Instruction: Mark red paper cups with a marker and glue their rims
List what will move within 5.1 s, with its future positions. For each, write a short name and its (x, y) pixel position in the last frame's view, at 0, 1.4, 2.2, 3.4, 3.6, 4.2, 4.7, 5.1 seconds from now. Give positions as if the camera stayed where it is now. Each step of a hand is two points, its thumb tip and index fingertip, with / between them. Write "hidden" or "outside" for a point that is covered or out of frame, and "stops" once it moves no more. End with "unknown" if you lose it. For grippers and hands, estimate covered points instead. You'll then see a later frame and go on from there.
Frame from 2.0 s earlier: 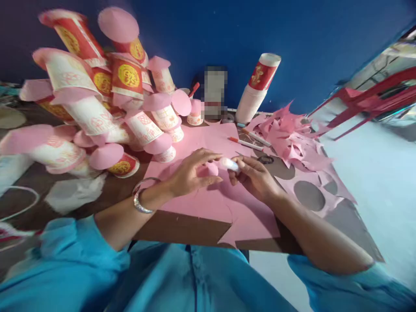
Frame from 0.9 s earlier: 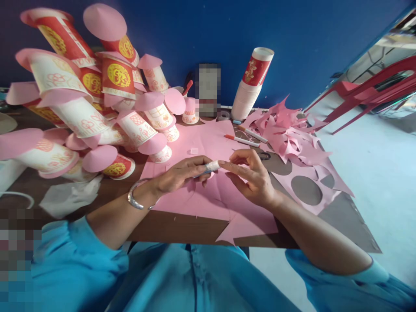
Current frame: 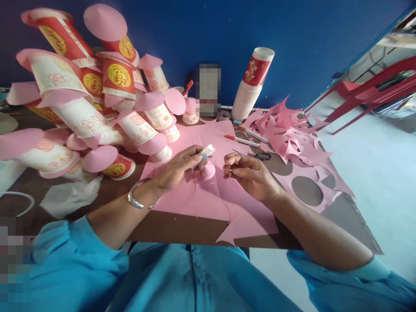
small white glue tube: (206, 154) (197, 156) (201, 159) (212, 176) (212, 175) (235, 146) stops
left hand: (204, 154)/(208, 159) (204, 158)/(199, 160) (217, 162)/(211, 161) (208, 176)/(210, 171) (211, 174)/(214, 160) (205, 177)/(209, 157) (212, 175)/(216, 155) (214, 168)/(210, 171)
right hand: (229, 172)/(228, 167) (213, 178)/(217, 147) (223, 168)/(235, 136) (218, 178)/(222, 159) (218, 175)/(222, 155) (239, 150)/(246, 132) (218, 172)/(221, 146) (219, 176)/(220, 149)

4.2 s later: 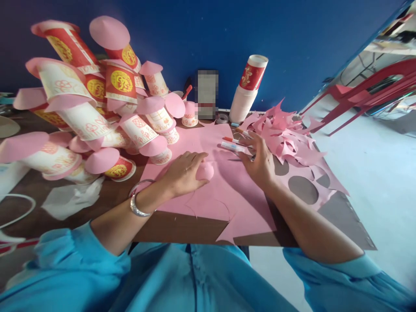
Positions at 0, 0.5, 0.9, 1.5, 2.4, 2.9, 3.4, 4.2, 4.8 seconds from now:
pink paper cone: (205, 171) (208, 168) (206, 171) (201, 177) (200, 180) (200, 181) (200, 182) (200, 182) (202, 179)
left hand: (204, 178)/(208, 158) (211, 175)/(214, 156) (212, 168)/(208, 171) (216, 172)/(209, 176) (218, 173)/(207, 181) (218, 174)/(204, 183) (219, 177)/(207, 187) (221, 177)/(208, 185) (218, 181)/(214, 181)
right hand: (237, 151)/(243, 134) (216, 173)/(219, 147) (218, 176)/(218, 150) (216, 181)/(208, 174) (220, 180)/(212, 178) (220, 180)/(212, 180) (220, 181)/(214, 183) (220, 181)/(215, 183) (221, 178)/(215, 180)

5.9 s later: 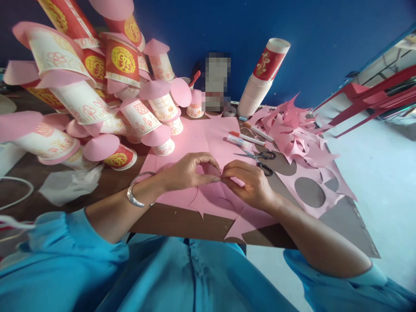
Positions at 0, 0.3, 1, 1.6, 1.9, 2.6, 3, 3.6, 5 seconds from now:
pink paper cone: (212, 172) (214, 172) (215, 170) (216, 168) (217, 170) (216, 170) (213, 159) (212, 149) (201, 149)
left hand: (222, 180)/(218, 174) (222, 173)/(212, 173) (222, 172)/(211, 172) (222, 164)/(211, 167) (222, 165)/(211, 169) (218, 162)/(211, 169) (209, 146)/(205, 155) (206, 142)/(200, 143) (197, 146)/(198, 135)
right hand: (222, 176)/(221, 181) (224, 172)/(223, 180) (218, 171)/(223, 179) (224, 167)/(231, 140) (225, 166)/(230, 140) (224, 165)/(228, 143) (236, 154)/(234, 142) (230, 159)/(233, 166) (226, 162)/(226, 163)

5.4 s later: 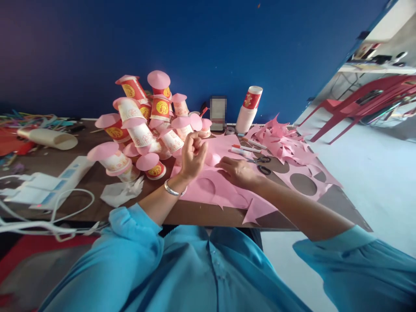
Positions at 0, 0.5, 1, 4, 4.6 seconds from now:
crumpled white tissue: (122, 192) (122, 192) (122, 192) hidden (191, 204)
left hand: (208, 142)/(206, 139) (185, 131)/(185, 130) (199, 210)/(205, 211) unknown
right hand: (218, 171)/(214, 169) (180, 191)/(179, 193) (159, 203)/(164, 208) (197, 190)/(193, 191) (201, 188)/(196, 191)

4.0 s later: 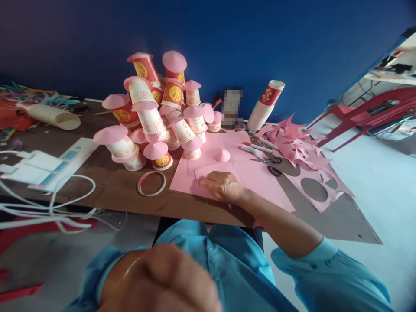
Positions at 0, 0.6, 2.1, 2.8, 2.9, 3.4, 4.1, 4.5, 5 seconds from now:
pink paper cone: (222, 155) (222, 155) (222, 155) (222, 155) (222, 155) (219, 154) (187, 179) (170, 178) (169, 176)
crumpled white tissue: hidden (206, 198) (141, 169) (140, 172) (136, 176) stops
right hand: (206, 184)/(200, 184) (210, 181)/(204, 184) (196, 291)/(190, 274) (246, 155)/(240, 150) (240, 155)/(236, 148) (215, 160)/(216, 141) (183, 180)/(175, 168) (175, 187)/(169, 175) (246, 166)/(241, 159)

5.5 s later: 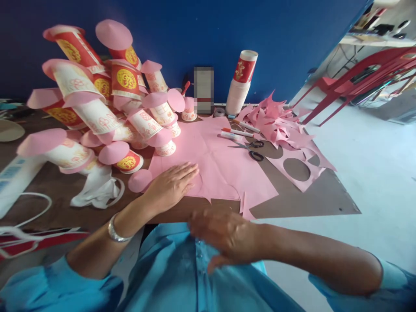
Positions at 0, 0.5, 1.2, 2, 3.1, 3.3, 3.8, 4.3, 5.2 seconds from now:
red paper cup: (245, 67) (245, 67) (245, 67) (245, 67) (245, 67) (245, 67) (245, 67) (240, 69) (201, 127)
left hand: (189, 182)/(200, 170) (189, 181)/(199, 171) (189, 181)/(199, 170) (188, 178)/(197, 167) (205, 163)/(213, 164) (205, 160)/(213, 160) (202, 160)/(213, 160) (201, 157)/(209, 157) (199, 149)/(189, 128)
right hand: (206, 259)/(196, 228) (208, 228)/(197, 213) (192, 151)/(191, 155) (214, 144)/(211, 146) (208, 107)/(199, 94) (210, 113)/(203, 104) (243, 87)/(255, 66) (236, 67)/(245, 52) (204, 120)/(202, 112)

